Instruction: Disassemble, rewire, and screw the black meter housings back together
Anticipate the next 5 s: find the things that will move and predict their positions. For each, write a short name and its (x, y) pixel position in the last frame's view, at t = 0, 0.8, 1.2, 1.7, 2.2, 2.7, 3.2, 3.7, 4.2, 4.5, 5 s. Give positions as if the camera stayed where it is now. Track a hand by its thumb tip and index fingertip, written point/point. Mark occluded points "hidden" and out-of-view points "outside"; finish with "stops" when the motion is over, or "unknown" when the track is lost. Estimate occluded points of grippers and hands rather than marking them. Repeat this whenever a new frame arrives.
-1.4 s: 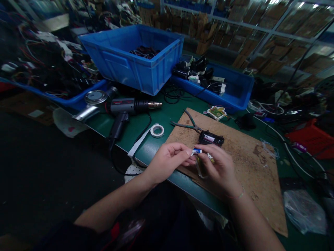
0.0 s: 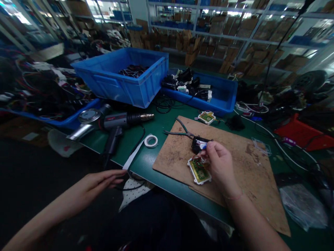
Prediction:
small blue cylindrical battery: (204, 146) (199, 151) (191, 160) (189, 162) (181, 163) (190, 157) (179, 164) (177, 164) (177, 162) (184, 158) (180, 164)
green circuit board in white casing: (199, 170) (198, 171) (196, 174) (203, 168) (190, 167) (194, 173) hidden hidden hidden (197, 178) hidden
white tape roll: (151, 142) (151, 142) (151, 142) (151, 142) (151, 142) (151, 141) (173, 157) (172, 156) (171, 156) (173, 161) (170, 162)
left hand: (119, 176)/(126, 172) (104, 168)/(101, 169) (151, 168)/(152, 156) (186, 169)/(190, 161) (183, 168)/(183, 162) (152, 138)/(152, 133) (169, 156)/(175, 146) (171, 160)/(173, 154) (171, 162)/(171, 155) (168, 167)/(171, 160) (170, 172)/(179, 171)
right hand: (208, 144)/(204, 151) (201, 152)/(198, 148) (191, 164)/(193, 159) (184, 177)/(190, 160) (186, 173)/(183, 158) (191, 161)/(189, 153) (186, 168)/(179, 160) (180, 170)/(175, 162) (181, 169)/(178, 160) (183, 165)/(183, 156) (185, 169)/(179, 163)

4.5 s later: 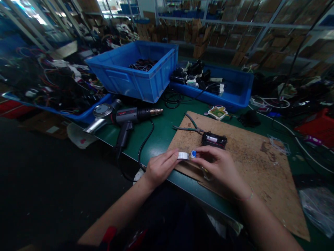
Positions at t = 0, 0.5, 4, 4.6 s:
small blue cylindrical battery: (194, 153) (190, 160) (233, 132) (233, 134)
green circuit board in white casing: (207, 174) hidden (214, 168) (214, 168)
white tape roll: (182, 156) (179, 157) hidden (174, 135)
left hand: (177, 162)/(181, 155) (179, 167)/(188, 166) (215, 150)/(209, 150) (213, 150)/(218, 144)
right hand: (193, 160)/(193, 152) (195, 165)/(189, 158) (246, 136)/(231, 138) (238, 138)/(236, 139)

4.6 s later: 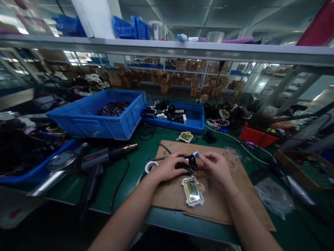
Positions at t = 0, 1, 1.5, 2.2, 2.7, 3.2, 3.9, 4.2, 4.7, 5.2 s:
small blue cylindrical battery: (196, 154) (189, 160) (189, 160) (189, 160) (187, 160) (189, 161) (188, 159) (187, 159) hidden hidden
right hand: (200, 157)/(200, 157) (194, 159)/(194, 161) (194, 158)/(194, 160) (193, 158)/(194, 160) (190, 159)/(192, 158) (191, 158)/(191, 160) (190, 156)/(190, 158) (188, 156)/(189, 158) (188, 157)/(194, 153) (188, 157)/(191, 153)

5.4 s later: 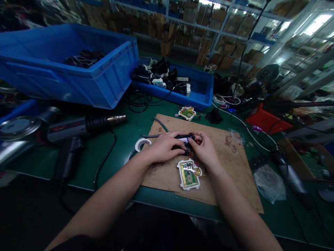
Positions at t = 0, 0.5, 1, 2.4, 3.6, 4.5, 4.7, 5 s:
green circuit board in white casing: (188, 174) (188, 174) (187, 183) (178, 186) stops
thin clear gasket: hidden hidden hidden (260, 137) (211, 174) (205, 220) (176, 222) (169, 222)
left hand: (184, 152)/(186, 151) (185, 155)/(187, 134) (178, 150)/(185, 128) (177, 149)/(190, 132) (178, 151)/(188, 134) (179, 153)/(189, 133) (177, 151)/(189, 131) (176, 139)/(183, 123)
right hand: (189, 139)/(192, 133) (207, 147)/(214, 139) (192, 198)/(198, 164) (274, 124)/(267, 127) (216, 177)/(214, 172) (209, 220)/(209, 214) (186, 220)/(181, 212) (177, 196)/(173, 189)

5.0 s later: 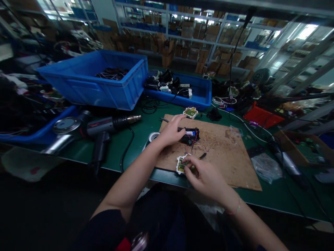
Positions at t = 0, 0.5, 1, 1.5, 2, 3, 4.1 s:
green circuit board in white casing: (184, 165) (184, 165) (184, 164) (187, 164) (188, 166) (176, 146) (181, 157)
thin clear gasket: (183, 179) (175, 178) (178, 169) hidden hidden hidden hidden
left hand: (183, 129)/(188, 117) (173, 155)/(181, 146) (171, 168)/(175, 163) (178, 173)/(181, 171) (179, 161)/(178, 161) (171, 148)/(169, 149) (171, 155)/(171, 155)
right hand: (187, 168)/(183, 164) (183, 180)/(178, 175) (186, 165)/(184, 161) (193, 166)/(193, 161) (203, 161)/(204, 158) (204, 143)/(205, 141) (203, 135)/(203, 134)

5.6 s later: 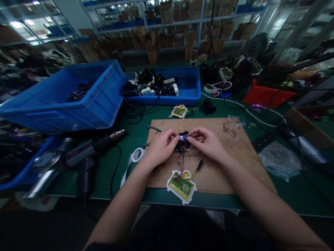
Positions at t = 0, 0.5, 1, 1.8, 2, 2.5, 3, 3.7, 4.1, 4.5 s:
left hand: (179, 138)/(179, 140) (179, 135)/(178, 136) (177, 134)/(177, 135) (177, 135)/(177, 137) (177, 135)/(178, 137) (177, 136)/(178, 137) (177, 135)/(178, 136) (176, 134)/(177, 133) (172, 134)/(173, 134) (171, 133)/(172, 134)
right hand: (187, 139)/(188, 137) (188, 137)/(190, 134) (188, 133)/(190, 132) stops

